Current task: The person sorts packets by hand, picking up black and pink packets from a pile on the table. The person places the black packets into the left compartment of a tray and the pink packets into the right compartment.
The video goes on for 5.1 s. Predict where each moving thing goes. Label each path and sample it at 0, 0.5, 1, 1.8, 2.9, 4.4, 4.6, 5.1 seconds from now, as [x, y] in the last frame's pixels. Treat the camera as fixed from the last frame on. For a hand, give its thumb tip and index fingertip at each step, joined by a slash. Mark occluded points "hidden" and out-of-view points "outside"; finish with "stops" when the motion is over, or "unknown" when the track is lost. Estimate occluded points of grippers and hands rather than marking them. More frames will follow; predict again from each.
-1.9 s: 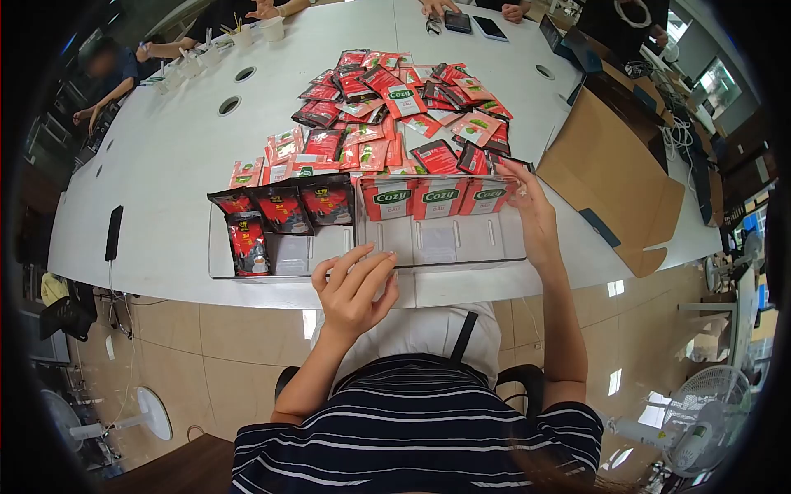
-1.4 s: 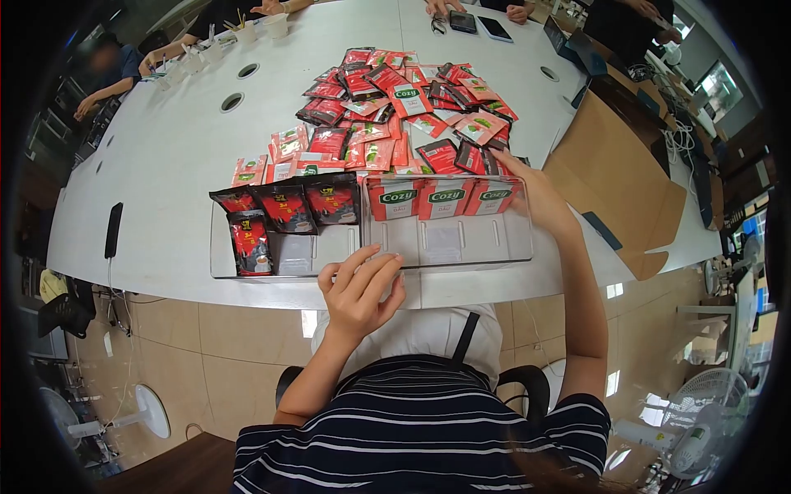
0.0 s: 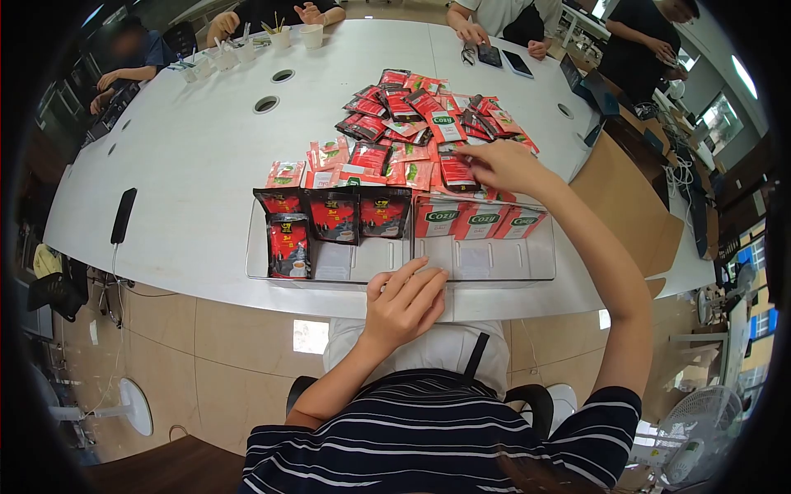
black and red coffee packet: [288, 246] [288, 246] [288, 246] [288, 246] [276, 241] [281, 222] stops
black and red coffee packet: [456, 169] [458, 172] [504, 126] [399, 283] [207, 283] [212, 276] [208, 292] [218, 310]
black and red coffee packet: hidden hidden [525, 174] [439, 343] [199, 249] [209, 243] [197, 266] [219, 299]
left hand: [435, 290]/[443, 274] [434, 290]/[443, 275] [438, 298]/[442, 270] [433, 311]/[433, 285] [205, 274]/[203, 269] [207, 267]/[205, 264] [199, 289]/[199, 286] [305, 371]/[312, 370]
right hand: [470, 179]/[464, 149] [471, 190]/[451, 160] [531, 149]/[518, 117] [435, 285]/[438, 246] [287, 269]/[272, 219] [584, 298]/[592, 286] [576, 316]/[579, 311] [513, 390]/[521, 397]

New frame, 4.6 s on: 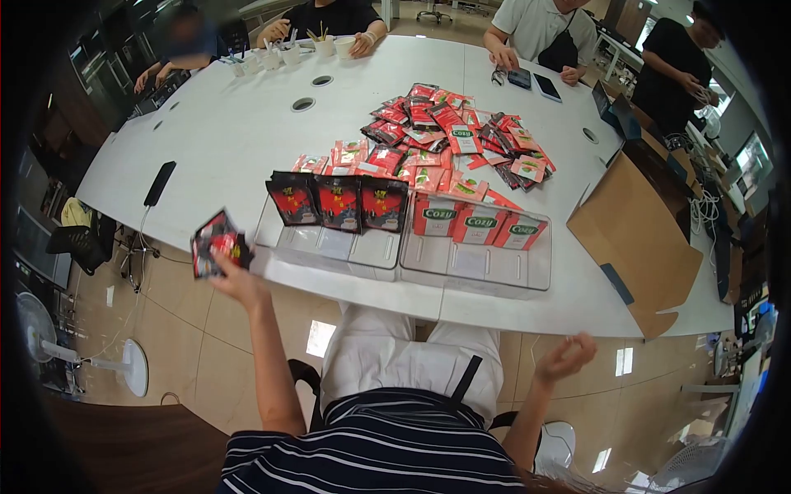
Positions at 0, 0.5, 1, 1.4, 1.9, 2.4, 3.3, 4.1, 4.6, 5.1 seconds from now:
black and red coffee packet: [220, 253] [228, 275] [235, 292] [240, 304] [315, 292] [368, 253] [442, 227] [390, 220] [295, 217] [279, 218]
black and red coffee packet: [215, 230] [230, 266] [244, 294] [255, 313] [337, 320] [258, 257] [211, 196] [275, 205] [278, 191] [278, 191]
left hand: [213, 249]/[214, 249] [299, 355]/[307, 356] [254, 327]/[265, 331] [241, 305]/[241, 300] [320, 304]/[310, 288] [259, 256]/[260, 237] [221, 214]/[206, 169] [275, 202]/[280, 147] [259, 214]/[274, 154] [282, 211]/[279, 156]
right hand: [573, 338]/[577, 333] [506, 416]/[513, 425] [485, 396]/[494, 403] [477, 398]/[494, 389] [355, 331]/[364, 296] [377, 253]/[388, 240] [446, 231]/[463, 216] [378, 223]/[393, 201] [300, 221]/[308, 207] [277, 223]/[290, 206]

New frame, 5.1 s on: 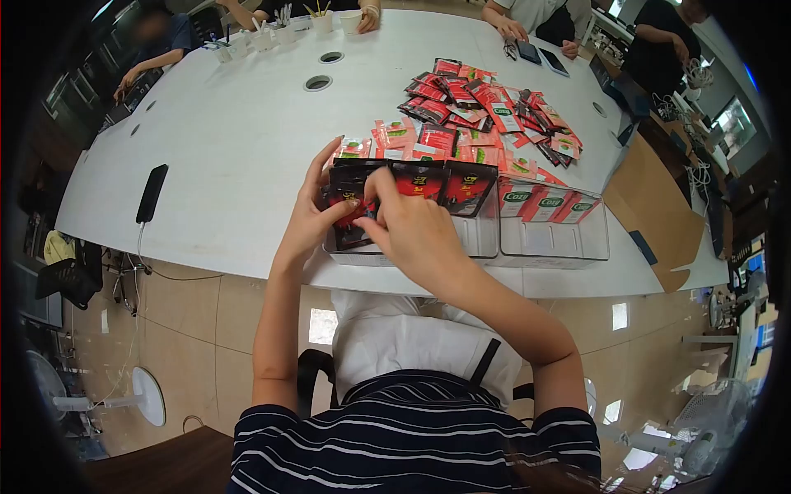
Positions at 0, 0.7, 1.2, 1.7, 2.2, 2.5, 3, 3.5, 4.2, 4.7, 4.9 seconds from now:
black and red coffee packet: [352, 215] [358, 204] [359, 205] [369, 225] [363, 222] stops
left hand: [356, 206]/[340, 140] [346, 210]/[348, 147] [346, 211]/[347, 153] [356, 214]/[336, 144] outside unknown
right hand: [362, 222]/[377, 201] [348, 262]/[364, 231] [363, 270]/[362, 236] unknown

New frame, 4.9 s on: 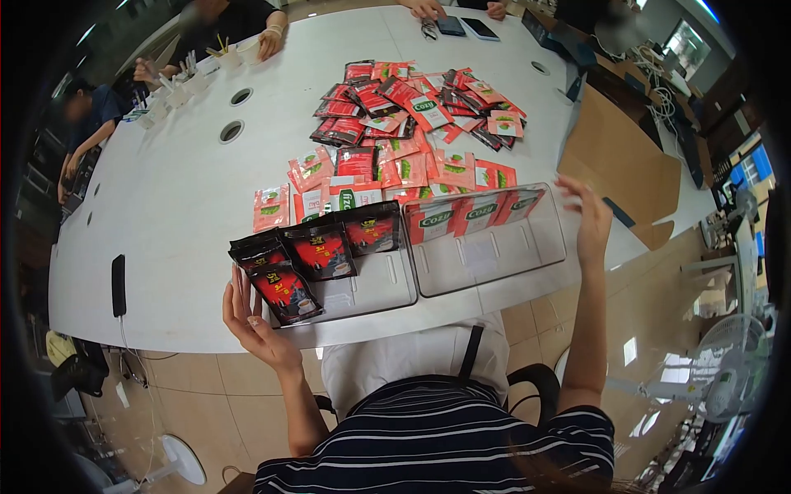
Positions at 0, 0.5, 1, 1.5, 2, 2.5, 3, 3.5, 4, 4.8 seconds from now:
pink Cozy tea packet: [455, 168] [451, 161] [514, 102] [506, 118] [499, 86] [490, 80] [465, 187] [393, 316] [399, 342] [397, 353]
pink Cozy tea packet: [504, 123] [504, 123] [504, 123] [508, 130] [494, 94] [485, 88] [466, 190] [401, 292] [413, 337] [412, 357]
pink Cozy tea packet: [488, 95] [488, 95] [488, 95] [488, 95] [484, 94] [480, 93] [470, 206] [389, 305] [494, 273] [429, 235]
left hand: [248, 313]/[228, 282] [249, 314]/[232, 284] [249, 317]/[234, 285] [251, 314]/[234, 284] [250, 316]/[233, 285] [251, 314]/[235, 287] [391, 360]/[357, 328] [387, 322]/[410, 294] [397, 343]/[418, 319] [401, 356]/[421, 352]
right hand: [586, 187]/[561, 180] [456, 178]/[453, 141] [513, 113]/[514, 104] [503, 135]/[511, 111] [489, 93]/[498, 90] [482, 92]/[496, 76] [503, 230]/[514, 222] [437, 351]/[420, 334] [494, 273]/[501, 243] [446, 240]/[448, 221]

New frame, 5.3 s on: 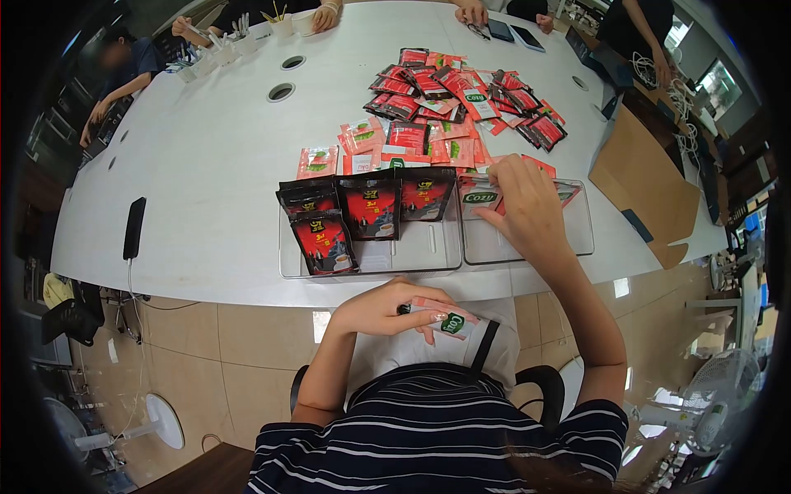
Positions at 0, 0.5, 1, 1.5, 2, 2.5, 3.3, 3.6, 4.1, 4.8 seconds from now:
pink Cozy tea packet: [433, 314] [432, 307] [431, 317] [448, 333] [448, 324] [448, 325] [586, 205] [560, 204] stops
pink Cozy tea packet: [447, 319] [451, 307] [536, 206] [518, 205] stops
left hand: [438, 317]/[455, 314] [441, 312]/[457, 307] [438, 330]/[452, 324] [437, 340]/[441, 322] [433, 337]/[447, 312] [434, 336]/[436, 321] [442, 332]/[453, 313] [442, 331]/[454, 311] stops
right hand: [485, 213]/[493, 179] [449, 324]/[476, 299] [550, 225]/[548, 208] [534, 219]/[533, 194] [529, 216]/[533, 182] [521, 218]/[536, 200] [592, 211]/[596, 202] [574, 214]/[580, 203] [552, 226]/[562, 224] [616, 216]/[616, 204]

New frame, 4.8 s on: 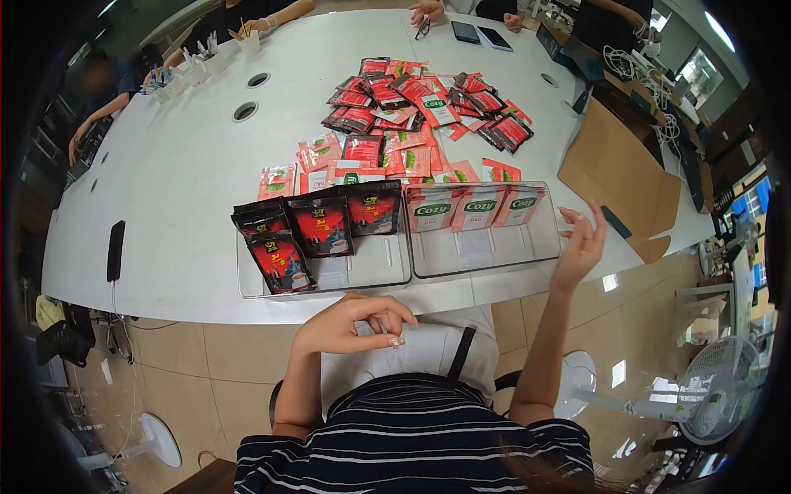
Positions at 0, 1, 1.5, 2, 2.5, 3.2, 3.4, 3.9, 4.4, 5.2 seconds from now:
black and red coffee packet: hidden hidden [386, 77] [372, 61] [428, 309] [388, 304] [400, 294] [412, 256] [263, 274] [257, 262]
bunch of black and red coffee packets: hidden hidden [383, 81] [377, 64] [414, 330] [367, 326] [350, 316] [187, 300] [188, 264] [197, 253]
left hand: [397, 344]/[412, 324] [390, 101]/[368, 88] [395, 97]/[372, 75] [377, 77]/[357, 40] [395, 343]/[431, 332] [354, 346]/[349, 287] [345, 343]/[324, 286] [193, 321]/[167, 313] [188, 278]/[178, 263] [196, 270]/[189, 258]
right hand: [583, 216]/[584, 203] [567, 218]/[566, 205] [568, 215]/[567, 205] [581, 220]/[582, 208] [438, 300]/[433, 255] [391, 284]/[397, 266] [403, 275]/[409, 259] [421, 235]/[429, 205] [270, 270]/[253, 241] [280, 268]/[224, 206]

